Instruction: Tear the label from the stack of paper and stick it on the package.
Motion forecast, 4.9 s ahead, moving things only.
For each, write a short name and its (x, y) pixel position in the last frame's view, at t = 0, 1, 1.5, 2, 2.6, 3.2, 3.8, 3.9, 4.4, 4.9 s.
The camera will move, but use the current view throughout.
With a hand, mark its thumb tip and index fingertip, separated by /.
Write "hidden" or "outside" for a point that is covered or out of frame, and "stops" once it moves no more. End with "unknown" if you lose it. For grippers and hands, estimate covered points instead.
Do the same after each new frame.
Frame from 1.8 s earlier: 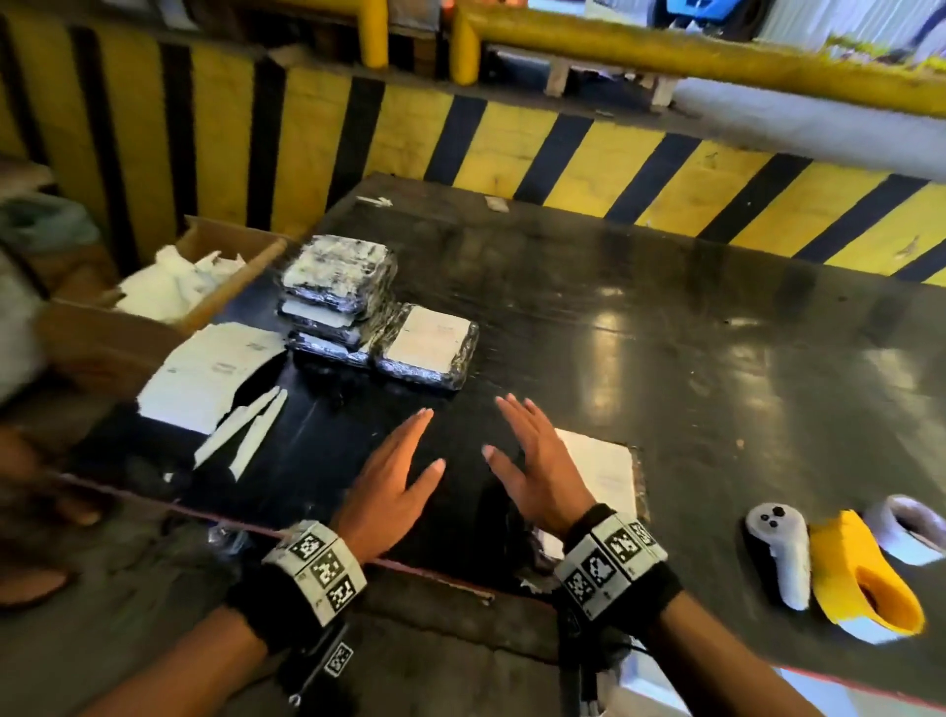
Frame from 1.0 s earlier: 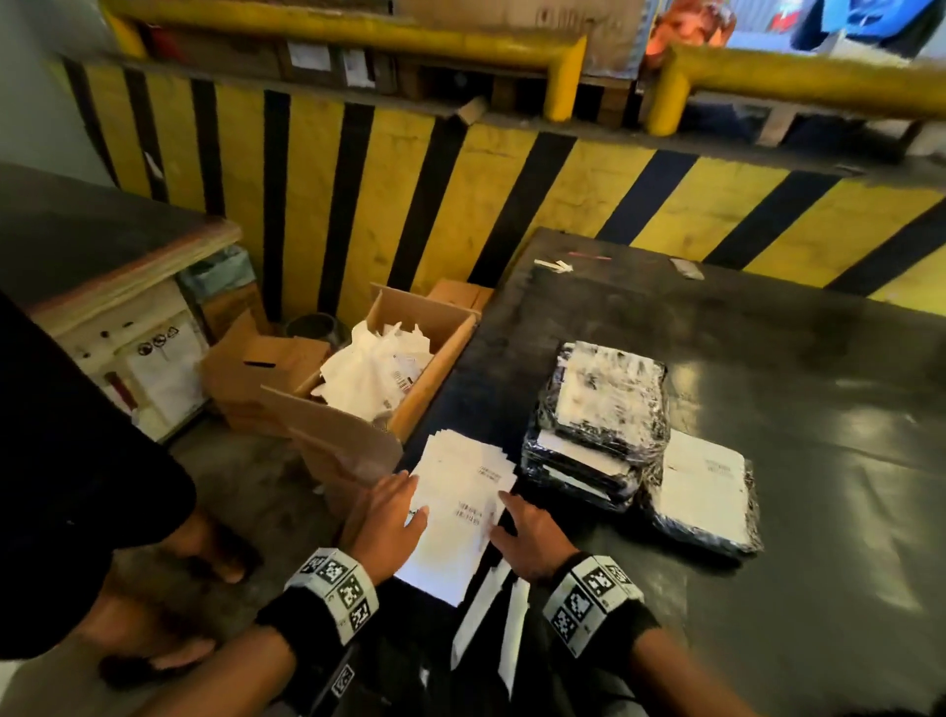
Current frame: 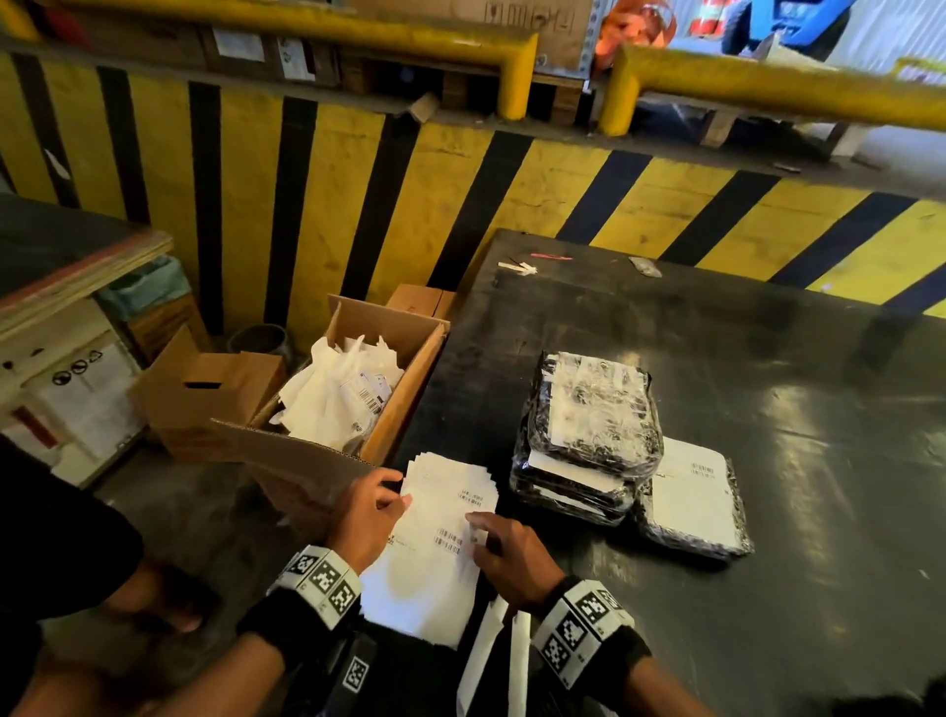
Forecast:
white shipping label: (429, 544) (442, 454) (445, 512) (446, 480) (400, 478) (517, 497) (793, 525) (782, 533) (718, 503) (732, 546)
curled white backing paper: hidden hidden hidden hidden (559, 541) (536, 625) stops
left hand: (410, 498)/(404, 479) (412, 389)/(403, 374) (436, 445)/(439, 447) (381, 462)/(386, 474) (357, 450)/(364, 458) (501, 484)/(502, 492) (756, 507)/(730, 486) (747, 517)/(742, 520) (692, 499)/(691, 506) (705, 545)/(706, 558)
right hand: (474, 544)/(465, 513) (495, 521)/(486, 529) (484, 502)/(473, 508) (509, 519)/(503, 522) (574, 514)/(569, 523) (585, 501)/(573, 550) (839, 527)/(825, 535) (830, 541)/(818, 553) (739, 504)/(745, 518) (755, 552)/(769, 570)

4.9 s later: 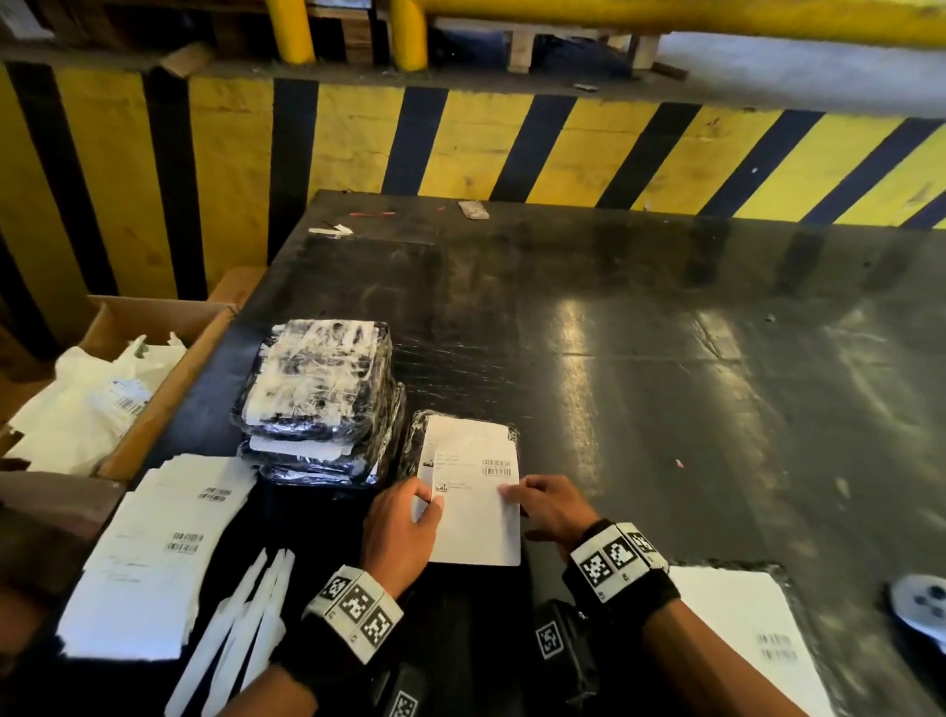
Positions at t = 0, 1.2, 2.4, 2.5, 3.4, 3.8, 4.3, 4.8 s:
white shipping label: (470, 491) (465, 504) (447, 531) stops
left hand: (439, 497)/(432, 511) (434, 498)/(431, 517) (438, 584)/(400, 524) (438, 580)/(405, 499) (435, 593)/(431, 548) (434, 588)/(432, 543) (434, 583)/(432, 540) (431, 593)/(431, 556)
right hand: (498, 491)/(507, 505) (495, 492)/(503, 509) (482, 599)/(494, 536) (486, 592)/(499, 525) (450, 562)/(457, 525) (430, 519)/(424, 481) (411, 493)/(400, 464) (435, 541)/(447, 501)

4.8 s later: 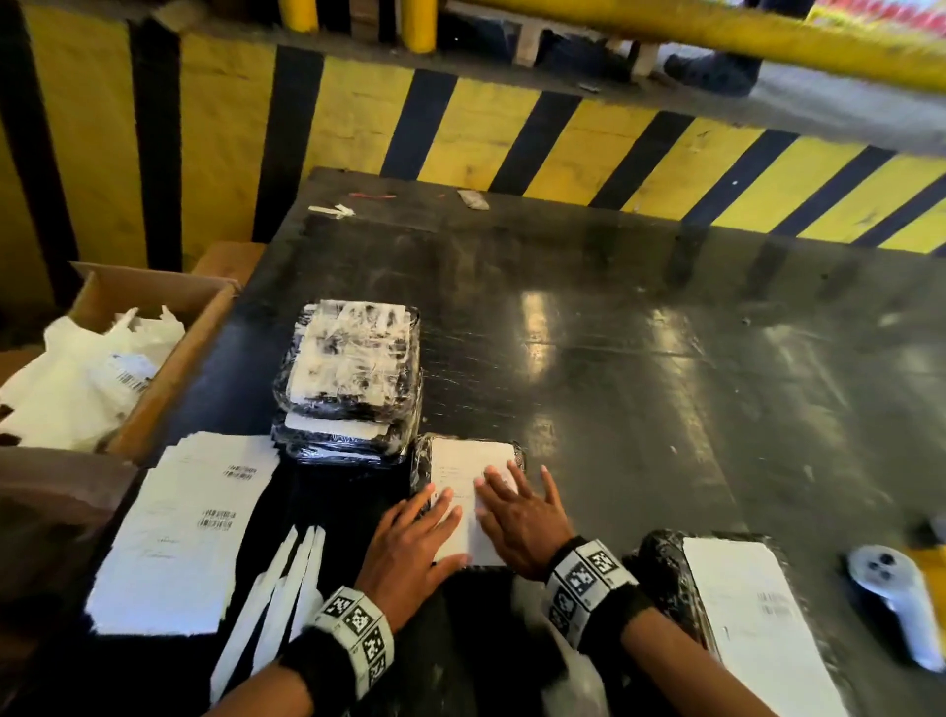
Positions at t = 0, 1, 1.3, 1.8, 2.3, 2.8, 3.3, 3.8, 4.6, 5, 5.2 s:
black plastic-wrapped package: (469, 500) (469, 498) (471, 499) (465, 503) (472, 507) (472, 507) (472, 507) (472, 508) (596, 518) (847, 632) (837, 666)
white shipping label: (470, 500) (472, 500) (474, 499) (468, 501) (476, 506) (476, 506) (476, 506) (475, 505) (599, 514) (855, 627) (845, 659)
left hand: (465, 557)/(458, 525) (455, 570)/(450, 523) (457, 561)/(460, 532) (403, 600)/(424, 567) (437, 584)/(446, 534) (462, 528)/(469, 477) (483, 493)/(472, 449) (441, 524)/(410, 471) (550, 537)/(503, 463) (828, 656)/(746, 561) (804, 685)/(734, 594)
right hand: (479, 508)/(473, 474) (492, 621)/(494, 576) (524, 580)/(521, 579) (506, 542)/(503, 494) (508, 562)/(508, 512) (513, 562)/(510, 510) (513, 561)/(510, 510) (500, 520)/(532, 479) (638, 529)/(644, 463) (883, 631)/(879, 562) (862, 660)/(868, 596)

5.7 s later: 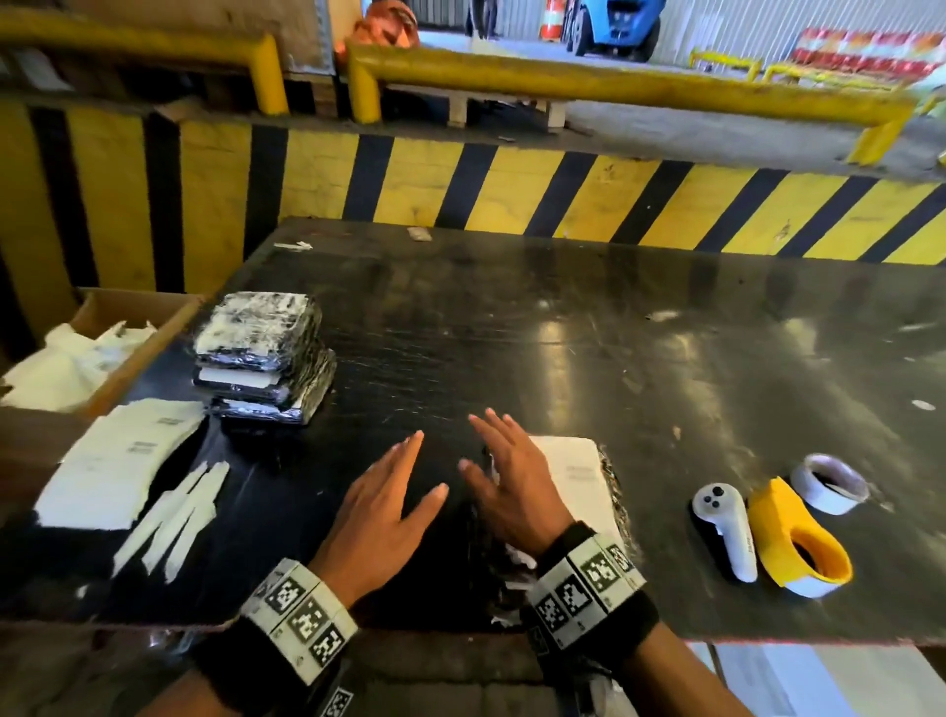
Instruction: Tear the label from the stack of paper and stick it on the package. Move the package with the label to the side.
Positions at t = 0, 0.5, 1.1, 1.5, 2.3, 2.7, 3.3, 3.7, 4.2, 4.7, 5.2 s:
white shipping label: (115, 461) (115, 461) (115, 461) (108, 463) (62, 379) (86, 373) (63, 424) (87, 388) (91, 382) (67, 377) (90, 360)
curled white backing paper: hidden hidden hidden hidden hidden hidden hidden hidden (319, 374) (263, 550) (270, 517)
left hand: (443, 484)/(420, 422) (72, 446)/(74, 437) (85, 482)/(73, 467) (77, 450)/(63, 444) (31, 344)/(24, 343) (70, 341)/(65, 341) (45, 385)/(48, 389) (9, 365)/(11, 376) (23, 354)/(29, 359) (29, 369)/(33, 373) (69, 356)/(83, 364)
right hand: (456, 462)/(467, 413) (148, 449)/(167, 415) (120, 454)/(132, 440) (121, 456)/(135, 446) (88, 404)/(88, 418) (88, 407)/(94, 416) (51, 391)/(41, 404) (171, 385)/(149, 392) (263, 366)/(229, 374) (215, 517)/(221, 526) (120, 329)/(126, 347)

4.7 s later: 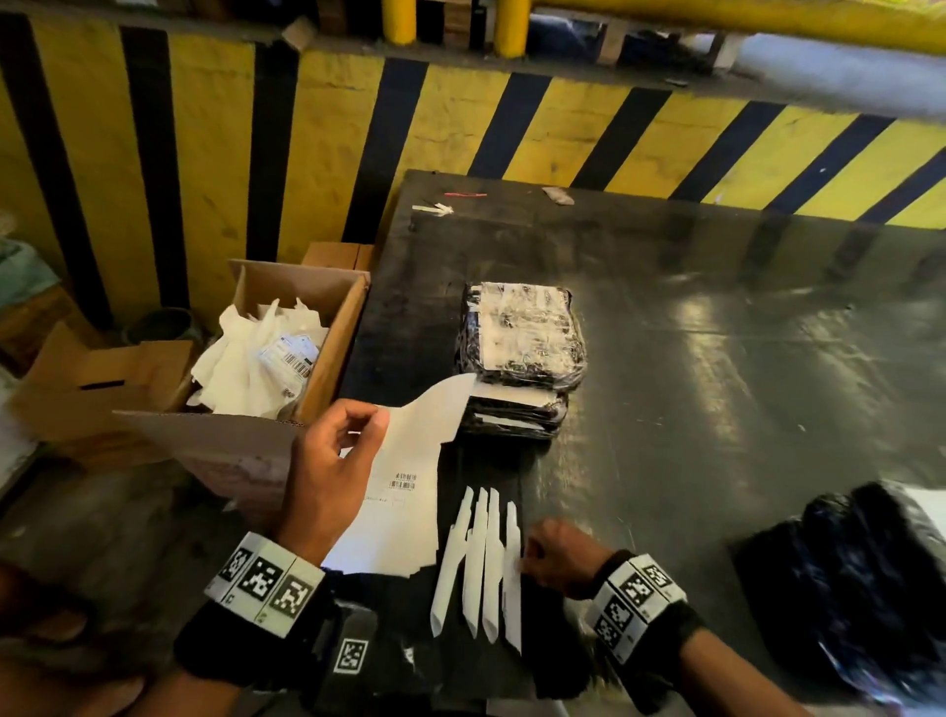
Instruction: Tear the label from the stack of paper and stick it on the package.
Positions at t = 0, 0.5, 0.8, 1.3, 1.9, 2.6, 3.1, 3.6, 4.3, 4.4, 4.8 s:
white shipping label: (421, 420) (480, 407) (514, 355) (520, 345) (526, 326) stops
curled white backing paper: (513, 577) (512, 534) stops
left hand: (389, 413)/(385, 415) (507, 415)/(502, 421) (487, 381)/(488, 376) (484, 332)/(483, 340) (499, 311)/(488, 324) (505, 331)/(490, 311) (517, 359)/(504, 311) (525, 356)/(511, 313) (522, 358)/(510, 314) (523, 359)/(511, 314) (522, 358)/(512, 306)
right hand: (518, 561)/(530, 574) (499, 363)/(497, 383) (549, 336)/(550, 340) (557, 330)/(559, 354) (554, 319)/(567, 330) (548, 324)/(574, 320) (554, 352)/(536, 322) (540, 300)/(544, 292) (527, 319)/(516, 300) (532, 320)/(514, 304) (497, 298)/(480, 281)

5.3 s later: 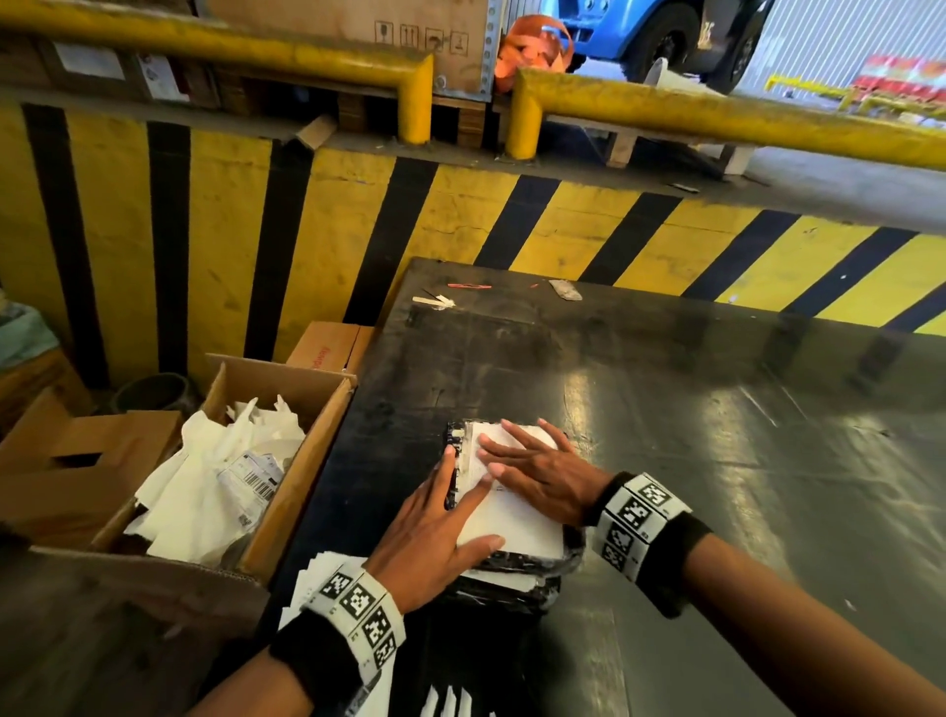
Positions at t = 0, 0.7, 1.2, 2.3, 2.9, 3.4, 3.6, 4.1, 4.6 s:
white shipping label: (508, 489) (508, 489) (508, 489) (508, 489) (508, 489) (508, 489) (508, 489) (508, 489) (524, 514)
black wrapped package with white label residue: (508, 497) (508, 497) (508, 497) (508, 497) (508, 497) (508, 497) (508, 497) (508, 497) (542, 562)
left hand: (505, 542)/(495, 466) (508, 549)/(498, 477) (507, 547)/(493, 468) (527, 562)/(529, 496) (511, 494)/(515, 465) (480, 461)/(489, 448) (506, 460)/(508, 424) (476, 491)/(452, 444) (481, 510)/(460, 458)
right hand: (493, 465)/(473, 447) (564, 574)/(543, 513) (529, 600)/(527, 541) (543, 511)/(526, 464) (545, 513)/(525, 462) (545, 511)/(526, 460) (548, 513)/(529, 459) (544, 503)/(582, 463) (562, 535)/(592, 492)

